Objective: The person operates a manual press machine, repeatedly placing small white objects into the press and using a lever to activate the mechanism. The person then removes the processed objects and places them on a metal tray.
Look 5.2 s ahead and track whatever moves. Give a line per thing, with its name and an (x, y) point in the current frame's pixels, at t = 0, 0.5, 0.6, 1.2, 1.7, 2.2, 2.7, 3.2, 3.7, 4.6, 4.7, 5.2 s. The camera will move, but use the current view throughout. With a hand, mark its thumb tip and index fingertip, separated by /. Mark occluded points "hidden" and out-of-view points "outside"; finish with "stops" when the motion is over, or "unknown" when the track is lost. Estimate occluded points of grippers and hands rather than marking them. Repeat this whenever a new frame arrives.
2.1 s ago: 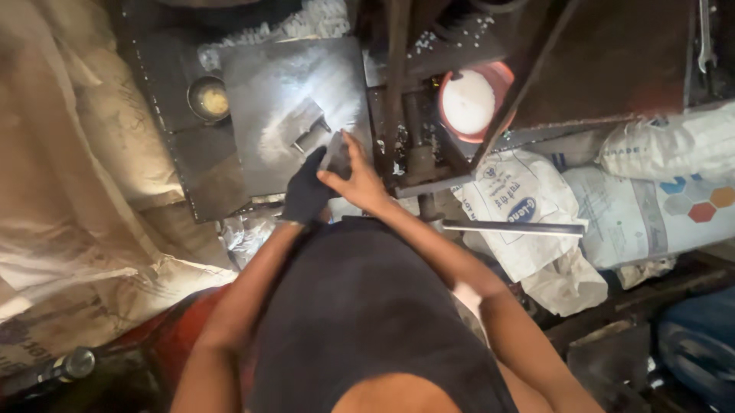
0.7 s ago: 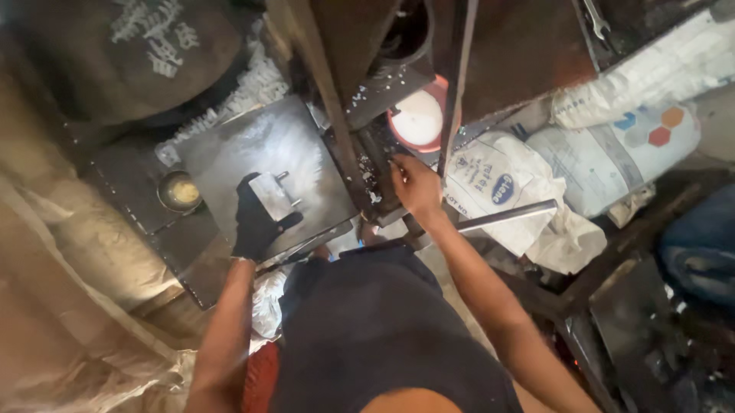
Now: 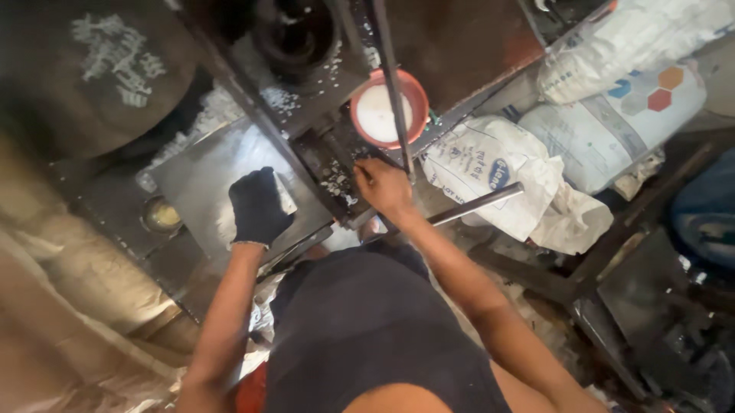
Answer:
steel mold half with guide pins: (283, 197) (238, 214) (231, 205) (235, 197) (226, 203) (222, 212) (234, 207) (234, 207) (234, 207) (230, 201) (228, 200) (239, 193)
flat steel mold half: hidden hidden hidden hidden hidden hidden hidden hidden hidden (267, 199) (265, 199) (250, 197)
left hand: (291, 205)/(274, 177) (245, 226)/(211, 182) (225, 201)/(203, 178) (216, 192)/(207, 184) (200, 223)/(191, 212) (246, 218)/(206, 213) (233, 238)/(185, 243) (269, 244)/(243, 237) (293, 142)/(284, 129) (222, 219)/(210, 203) (229, 215)/(211, 197) (257, 215)/(227, 193)
right hand: (356, 168)/(358, 161) (323, 206)/(322, 198) (296, 225)/(294, 218) (270, 205)/(269, 204) (284, 200)/(282, 203) (232, 196)/(202, 190) (258, 226)/(251, 219) (352, 169)/(354, 162) (353, 174)/(354, 167) (261, 202)/(275, 178) (260, 202)/(274, 177) (282, 217)/(279, 204)

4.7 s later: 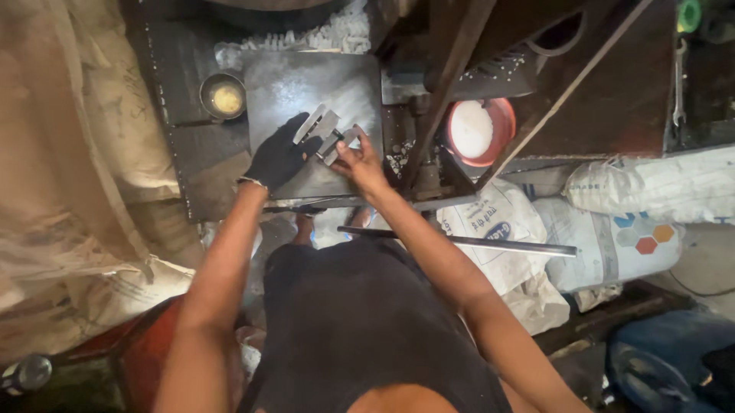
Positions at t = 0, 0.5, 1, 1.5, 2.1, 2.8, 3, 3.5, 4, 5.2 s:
steel mold half with guide pins: (317, 127) (329, 126) (388, 74) (401, 73) hidden hidden hidden hidden hidden (404, 118)
flat steel mold half: (341, 145) (339, 135) (394, 82) hidden hidden hidden hidden hidden hidden hidden
steel T-bar screw handle: (442, 239) (442, 239) (442, 239) (442, 239) (442, 239) (424, 239) (434, 232) (448, 235) stops
left hand: (314, 141)/(302, 115) (337, 155)/(318, 120) (393, 96)/(378, 55) (415, 90)/(403, 65) (353, 121)/(357, 123) (358, 256)/(354, 253) (359, 256)/(350, 253) (408, 216)/(404, 192) (440, 157)/(447, 157) (445, 163)/(449, 166)
right hand: (341, 145)/(356, 128) (365, 170)/(364, 156) (453, 153)/(456, 147) (456, 148)/(456, 155) (477, 225)/(481, 221) (531, 245)/(506, 228) (568, 208)/(547, 207) (557, 199)/(539, 206) outside outside

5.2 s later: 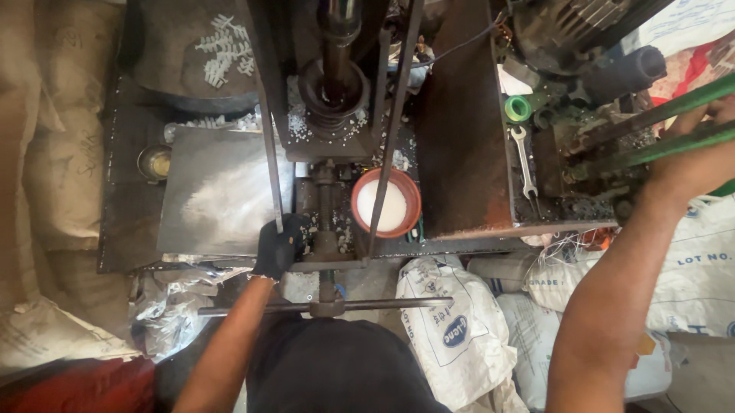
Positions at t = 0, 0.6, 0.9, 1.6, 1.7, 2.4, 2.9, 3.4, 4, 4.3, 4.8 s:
black-handled control lever: hidden (694, 228) (702, 231) (689, 212) (689, 209) hidden hidden hidden (721, 188) stops
handful of white plastic granules: hidden hidden hidden hidden hidden hidden (384, 203) (410, 193) (411, 68) (389, 78) (347, 91)
left hand: (298, 218)/(308, 222) (296, 216)/(303, 214) (294, 219)/(300, 221) (297, 210)/(306, 212) (297, 210)/(305, 211) (297, 214)/(302, 208) (296, 212)/(301, 208) (297, 213)/(302, 209) (299, 217)/(306, 219) stops
right hand: (699, 109)/(694, 113) (720, 187)/(721, 178) (710, 206)/(718, 201) (730, 189)/(728, 191) outside/(729, 193) (369, 191)/(371, 185) (383, 180)/(381, 191) (419, 168)/(418, 180) (423, 25)/(400, 47) (417, 20)/(392, 27) (406, 6)/(387, 9)

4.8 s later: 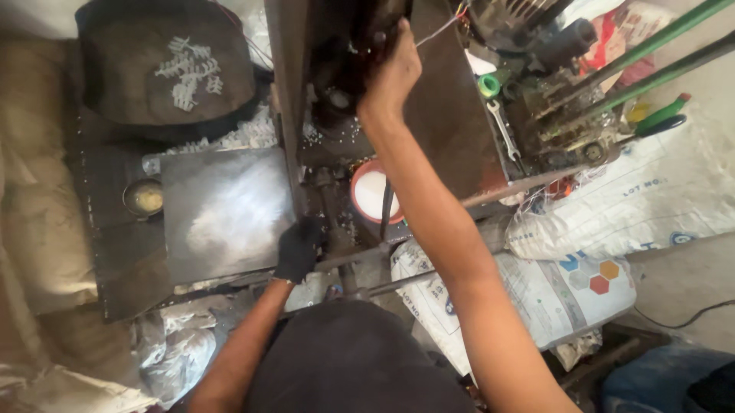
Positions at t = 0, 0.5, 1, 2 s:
steel T-bar screw handle: (354, 293) (354, 293) (354, 293) (336, 301)
left hand: (318, 228)/(320, 227) (317, 230)/(317, 225) (309, 233)/(308, 226) (268, 322)/(260, 323)
right hand: (404, 26)/(387, 30) (418, 147)/(411, 153) (391, 212)/(380, 195) (475, 256)/(459, 269)

